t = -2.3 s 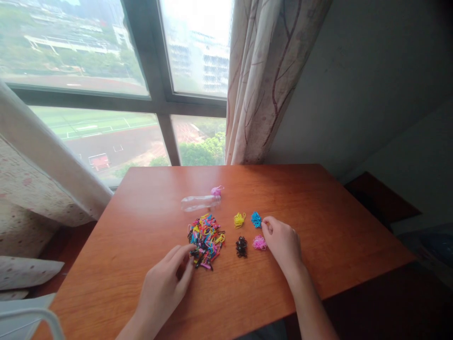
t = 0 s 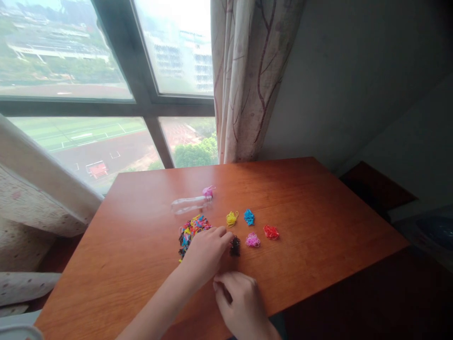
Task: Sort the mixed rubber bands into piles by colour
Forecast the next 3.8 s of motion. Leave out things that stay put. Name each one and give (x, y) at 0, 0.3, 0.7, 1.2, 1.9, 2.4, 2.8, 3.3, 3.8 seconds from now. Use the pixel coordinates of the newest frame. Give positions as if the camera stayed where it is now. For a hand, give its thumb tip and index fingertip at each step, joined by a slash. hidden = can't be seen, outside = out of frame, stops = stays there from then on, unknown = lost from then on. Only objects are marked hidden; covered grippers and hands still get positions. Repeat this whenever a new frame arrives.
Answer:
pink rubber band: (199, 268) (199, 268) (200, 268) (213, 269) (256, 246) hidden hidden hidden hidden
dark brown-black rubber band: (193, 272) (193, 272) (193, 272) (193, 272) (193, 272) (193, 272) (192, 274) (229, 247) (232, 242)
left hand: (227, 242)/(229, 245) (197, 255)/(202, 252) (181, 276)/(188, 272) (182, 276)/(188, 273) (182, 275)/(187, 272) (185, 275)/(190, 272) (185, 275)/(188, 277) (220, 248)/(224, 252) (227, 241)/(229, 243)
right hand: (224, 285)/(217, 292) (221, 283)/(216, 291) (210, 273)/(203, 277) (219, 272)/(214, 278) (264, 251)/(258, 252) (244, 263)/(240, 267) (223, 275)/(218, 283) (224, 279)/(222, 289) (226, 280)/(220, 288)

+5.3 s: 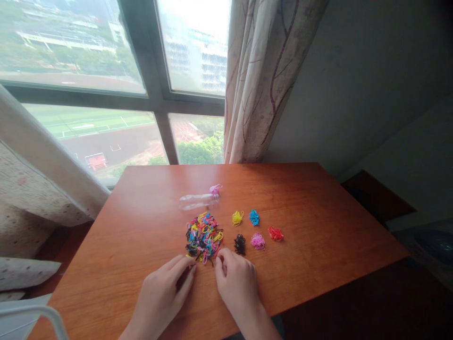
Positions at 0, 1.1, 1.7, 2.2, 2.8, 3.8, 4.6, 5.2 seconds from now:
red rubber band: (217, 254) (220, 255) (225, 257) (279, 238) (277, 234) hidden hidden hidden
blue rubber band: hidden hidden hidden hidden hidden hidden (202, 254) (225, 247)
left hand: (192, 270)/(196, 269) (193, 269)/(196, 269) (193, 270)/(196, 268) (193, 270)/(196, 268) (193, 268)/(196, 268) (200, 258)/(203, 253) (191, 268)/(195, 261) (190, 267)/(195, 262)
right hand: (222, 260)/(219, 265) (227, 261)/(223, 266) (232, 263)/(228, 269) (283, 241)/(282, 244) (282, 236)/(278, 237) (221, 262)/(216, 253) (208, 261)/(202, 256) (231, 247)/(228, 250)

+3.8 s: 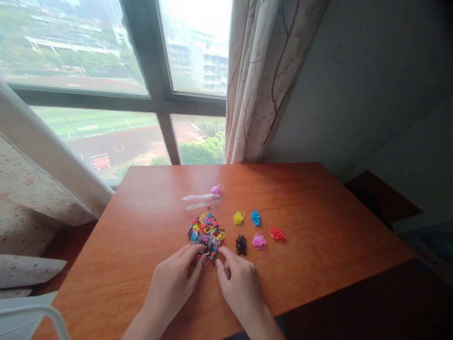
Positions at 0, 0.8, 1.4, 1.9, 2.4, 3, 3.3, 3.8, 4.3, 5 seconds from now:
blue rubber band: hidden (203, 254) (226, 247) (259, 219) hidden hidden hidden hidden hidden hidden
yellow rubber band: hidden hidden hidden hidden hidden (200, 258) (204, 257) (200, 253) (236, 216) (231, 219)
left hand: (202, 258)/(205, 253) (192, 267)/(197, 261) (192, 267)/(197, 261) (191, 266)/(197, 261) (192, 265)/(197, 260) (197, 268)/(201, 266) (201, 264)/(204, 260) (198, 259)/(202, 258) (231, 219)/(232, 224) (223, 224)/(224, 225)
right hand: (222, 262)/(217, 253) (210, 261)/(204, 256) (233, 247)/(230, 250) (264, 220)/(263, 222) (265, 221)/(262, 222) (227, 266)/(221, 271) (227, 266)/(220, 270) (228, 268)/(220, 273) (228, 269)/(221, 274) (229, 269)/(222, 277)

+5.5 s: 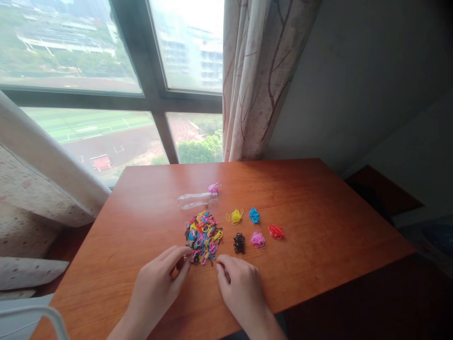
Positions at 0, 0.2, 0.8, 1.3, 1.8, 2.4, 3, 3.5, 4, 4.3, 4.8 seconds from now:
blue rubber band: hidden hidden (209, 257) (216, 254) (212, 263) (245, 227) (256, 219) hidden hidden hidden hidden
left hand: (188, 259)/(193, 256) (186, 269)/(193, 265) (189, 269)/(194, 264) (189, 268)/(194, 265) (188, 269)/(194, 266) (188, 269)/(194, 265) (189, 269)/(194, 266) (189, 270)/(195, 265) (189, 271)/(195, 266) (190, 270)/(195, 266) (188, 273)/(195, 270)
right hand: (223, 266)/(219, 271) (221, 263)/(216, 265) (217, 262)/(212, 266) (224, 257)/(220, 262) (220, 267)/(215, 273) (251, 231)/(248, 232) (261, 220)/(259, 220) (227, 260)/(223, 266) (208, 269)/(211, 260) (213, 263)/(211, 263) (219, 263)/(212, 267)

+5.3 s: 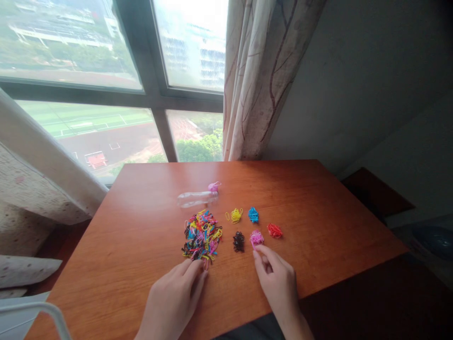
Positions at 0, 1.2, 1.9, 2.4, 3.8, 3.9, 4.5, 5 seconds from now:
light pink rubber band: (205, 265) (211, 268) (212, 267) (259, 243) hidden hidden hidden hidden
left hand: (202, 272)/(202, 272) (202, 275)/(206, 274) (204, 274)/(207, 274) (253, 251)/(252, 255) (184, 259)/(187, 253) (186, 260)/(190, 254) (190, 264)/(195, 258) (190, 263)/(195, 258)
right hand: (258, 254)/(253, 252) (268, 250)/(266, 251) (263, 252)/(263, 258) (266, 266)/(263, 270) (220, 260)/(215, 259) (218, 260)/(213, 258) (214, 263)/(212, 270) (214, 264)/(210, 268)

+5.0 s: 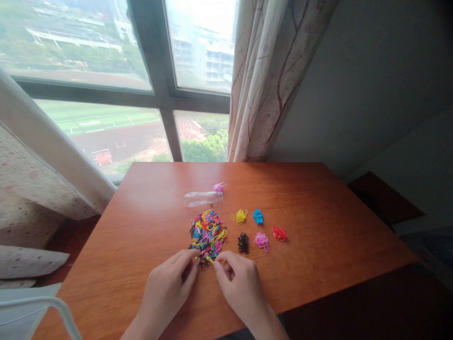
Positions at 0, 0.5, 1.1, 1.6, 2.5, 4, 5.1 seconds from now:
yellow rubber band: (211, 260) (222, 253) (237, 216) hidden hidden hidden hidden
left hand: (195, 262)/(200, 257) (194, 263)/(200, 259) (195, 263)/(199, 262) (195, 263)/(200, 261) (196, 261)/(201, 259) (207, 248)/(209, 247) (195, 267)/(199, 265)
right hand: (219, 263)/(215, 268) (230, 255)/(227, 261) (240, 220)/(240, 224) (234, 243)/(232, 248) (227, 267)/(225, 277) (229, 275)/(224, 280) (225, 262)/(220, 263)

